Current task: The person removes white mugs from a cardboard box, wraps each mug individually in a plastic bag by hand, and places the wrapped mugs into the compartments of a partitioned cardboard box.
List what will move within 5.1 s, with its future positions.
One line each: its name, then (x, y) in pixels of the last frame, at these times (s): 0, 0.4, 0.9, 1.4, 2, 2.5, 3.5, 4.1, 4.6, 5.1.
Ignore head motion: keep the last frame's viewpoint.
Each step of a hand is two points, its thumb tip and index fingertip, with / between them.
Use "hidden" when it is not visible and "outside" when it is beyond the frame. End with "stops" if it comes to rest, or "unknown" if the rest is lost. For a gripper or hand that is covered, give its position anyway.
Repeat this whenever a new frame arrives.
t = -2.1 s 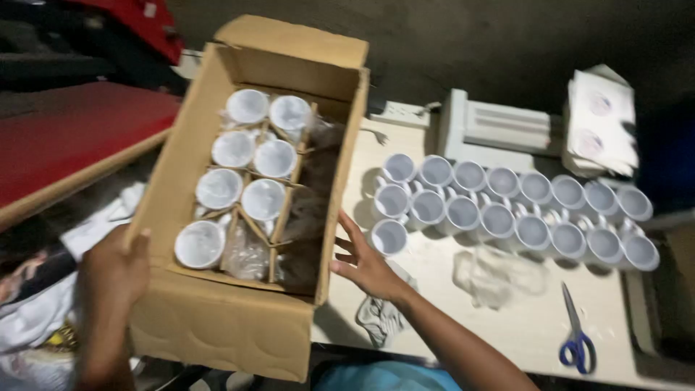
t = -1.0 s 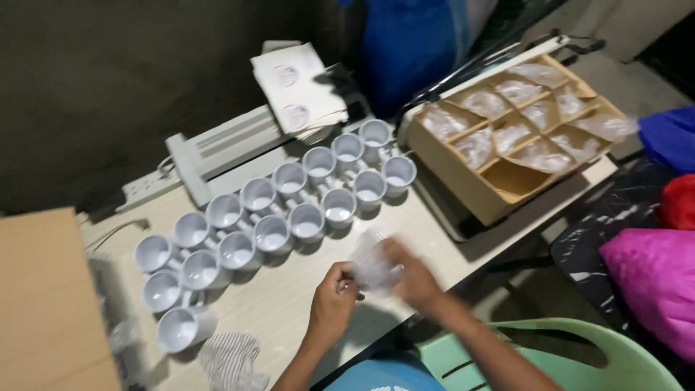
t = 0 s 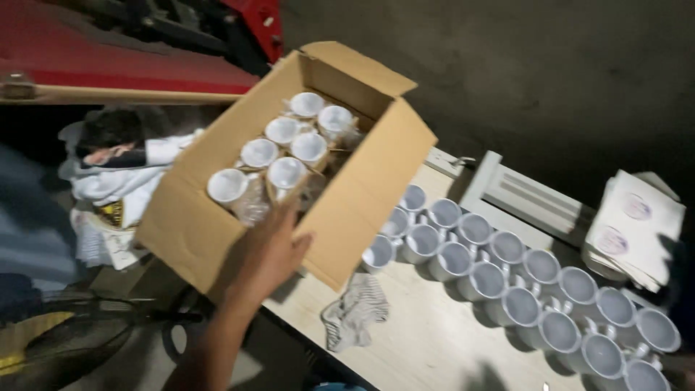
clear plastic bag: (252, 203) (252, 203) (251, 206) (339, 209) (408, 296) (426, 286) (443, 282) (399, 296) (381, 324) (402, 321)
white mug: (377, 252) (377, 252) (377, 252) (377, 252) (377, 252) (377, 252) (377, 252) (377, 252) (373, 251) (430, 280)
left hand: (312, 235)/(301, 215) (310, 244)/(308, 242) (310, 254)/(308, 252) (307, 239)/(297, 193) (386, 294)/(382, 283) (386, 251)/(390, 257) (417, 342)/(405, 323) (375, 290)/(381, 267) (358, 306)/(374, 291) (383, 305)/(393, 298)
right hand: (643, 345)/(645, 331) (329, 213)/(320, 199) (258, 219)/(261, 217) (355, 235)/(378, 195) (447, 306)/(447, 304) (465, 302)/(461, 302) (437, 321)/(472, 273) (412, 329)/(423, 292) (371, 269)/(374, 263) (442, 312)/(443, 301)

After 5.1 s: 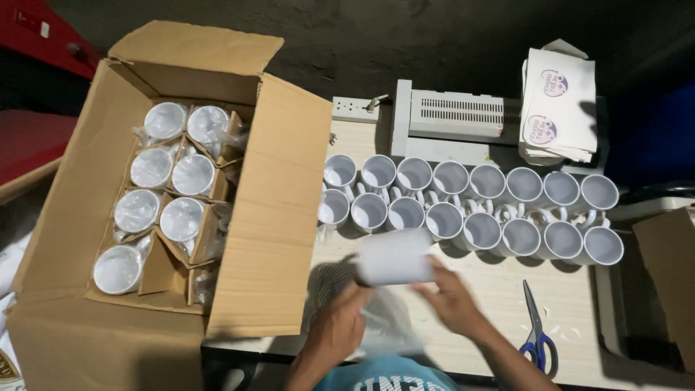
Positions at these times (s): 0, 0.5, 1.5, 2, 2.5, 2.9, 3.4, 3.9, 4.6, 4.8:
clear plastic bag: (382, 320) (407, 274) (409, 271) (418, 256) (424, 290) (391, 298) (388, 299) (391, 288) (410, 285) (406, 285)
white mug: (393, 257) (432, 275) (418, 267) (425, 260) (411, 273) (389, 282) (376, 290) (373, 285) (402, 288) (399, 282)
left hand: (358, 311)/(364, 297) (385, 297)/(397, 239) (376, 275)/(369, 241) (394, 304)/(376, 280) (364, 261)/(362, 238) (357, 261)/(384, 262) (345, 267)/(375, 268) (343, 263)/(374, 259) (372, 266)/(405, 260) (368, 263)/(402, 263)
right hand: (417, 285)/(414, 272) (461, 292)/(444, 275) (426, 303)/(423, 281) (415, 302)/(409, 292) (423, 324)/(420, 308) (421, 307)/(431, 273) (469, 288)/(480, 264) (459, 304)/(471, 246) (439, 255)/(441, 245) (432, 289)/(437, 271)

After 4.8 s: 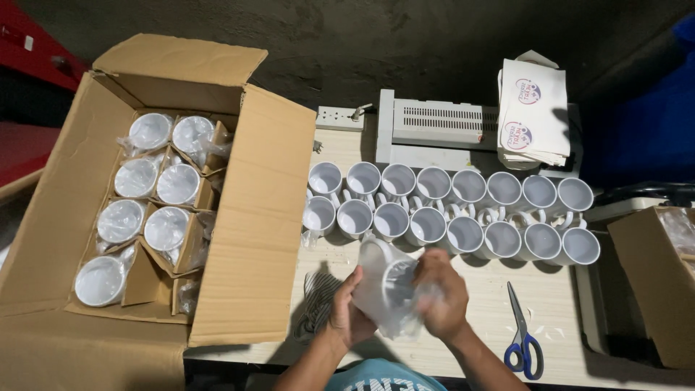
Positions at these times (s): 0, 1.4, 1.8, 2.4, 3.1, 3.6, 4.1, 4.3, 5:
clear plastic bag: (391, 289) (384, 284) (373, 283) (114, 276) (128, 290) (147, 306) stops
white mug: (386, 287) (385, 287) (374, 287) (112, 277) (126, 291) (147, 305) stops
clear plastic bag: (187, 296) (187, 296) (187, 296) (187, 296) (187, 296) (190, 309) (118, 345) (212, 357) (388, 305)
left hand: (355, 268)/(388, 268) (363, 283)/(371, 254) (361, 333)/(326, 252) (68, 265)/(67, 242) (78, 257)/(76, 246) (84, 260)/(77, 249) (103, 343)/(84, 287) (201, 390)/(199, 320) (354, 287)/(357, 281)
right hand: (416, 292)/(420, 275) (418, 297)/(422, 266) (403, 296)/(408, 245) (112, 276)/(115, 221) (124, 303)/(114, 248) (157, 300)/(159, 271) (170, 323)/(144, 312) (251, 336)/(243, 309) (428, 322)/(431, 309)

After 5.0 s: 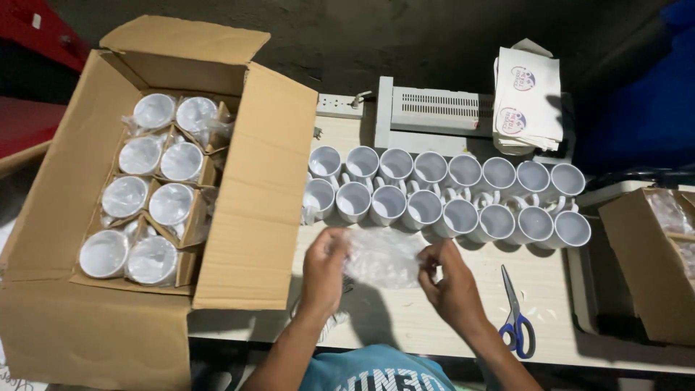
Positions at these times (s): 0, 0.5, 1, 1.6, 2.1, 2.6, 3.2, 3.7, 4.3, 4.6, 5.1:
clear plastic bag: (382, 257) (407, 292) (403, 284) (423, 270) (456, 289) (472, 291) (477, 280) (447, 257) (490, 249) (497, 251) (497, 255)
white mug: (570, 229) (570, 229) (570, 229) (570, 229) (570, 229) (578, 233) (524, 268) (449, 260) (487, 237) (506, 232) (497, 236)
left hand: (351, 242)/(354, 238) (403, 265)/(401, 266) (377, 287)/(373, 276) (409, 286)/(394, 278) (423, 270)/(437, 252) (445, 272)/(459, 248) (449, 266)/(454, 232) (479, 291)/(502, 264) (506, 309)/(517, 285) (475, 278)/(475, 260) (439, 250)/(446, 250)
right hand: (420, 272)/(423, 259) (408, 298)/(408, 267) (427, 308)/(439, 290) (433, 302)/(443, 249) (538, 252)/(550, 233) (561, 245)/(564, 240) (518, 295)/(520, 281) (450, 305)/(448, 297) (474, 259)/(494, 242) (504, 264)/(493, 240) (478, 283)/(484, 258)

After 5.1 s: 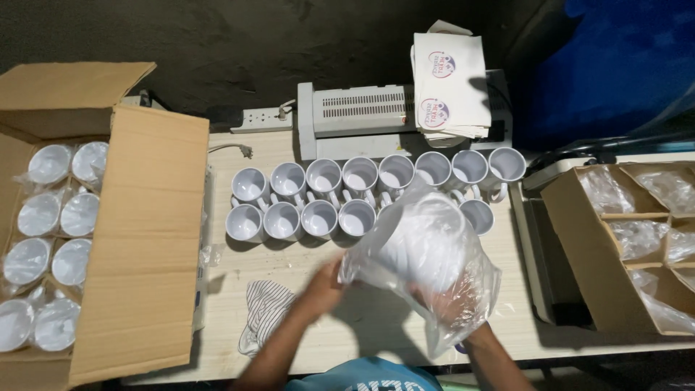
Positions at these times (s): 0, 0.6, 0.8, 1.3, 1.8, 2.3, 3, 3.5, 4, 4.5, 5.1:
clear plastic bag: (424, 261) (381, 291) (385, 306) (368, 276) (384, 293) (367, 292) (335, 301) (184, 351) outside (12, 334) (87, 332)
white mug: (421, 241) (370, 272) (378, 289) (360, 274) (378, 296) (368, 293) (336, 306) (187, 359) outside (14, 334) (87, 332)
left hand: (356, 267)/(370, 264) (338, 255)/(367, 251) (336, 257)/(373, 257) (337, 264)/(375, 257) (353, 266)/(387, 272) (338, 268)/(374, 269) (302, 294)/(336, 276) (133, 374)/(178, 284) outside outside/(16, 287) (4, 305)/(23, 288)
right hand: (403, 295)/(416, 265) (388, 296)/(406, 253) (398, 271)/(391, 240) (400, 326)/(410, 229) (397, 283)/(400, 271) (375, 315)/(381, 302) (357, 357)/(354, 321) outside/(202, 306) outside outside/(28, 276) (97, 342)/(88, 299)

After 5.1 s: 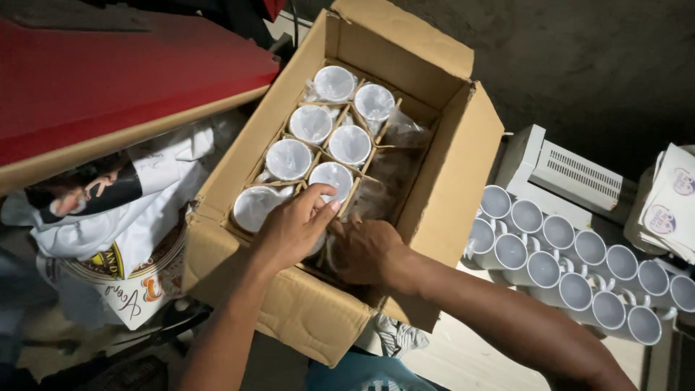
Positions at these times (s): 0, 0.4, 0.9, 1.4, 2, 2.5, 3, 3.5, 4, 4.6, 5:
clear plastic bag: (371, 201) (371, 201) (371, 201) (371, 201) (371, 201) (371, 201) (371, 201) (358, 199) (418, 179) (622, 346) (636, 375)
left hand: (336, 205)/(333, 194) (350, 229)/(346, 209) (329, 234)/(329, 225) (459, 201)/(454, 178) (346, 188)/(350, 179) (355, 208)/(356, 201) (343, 218)/(338, 213) (349, 202)/(349, 199) (402, 165)/(403, 154) (580, 345)/(579, 341) (624, 361)/(610, 332)
right hand: (347, 268)/(341, 224) (478, 228)/(477, 214) (522, 328)/(515, 320) (628, 342)/(627, 336) (568, 297)/(563, 284) (461, 264)/(457, 249) (487, 294)/(484, 277) (525, 336)/(519, 318) (569, 371)/(563, 349) (640, 350)/(638, 342) (649, 363)/(651, 356)

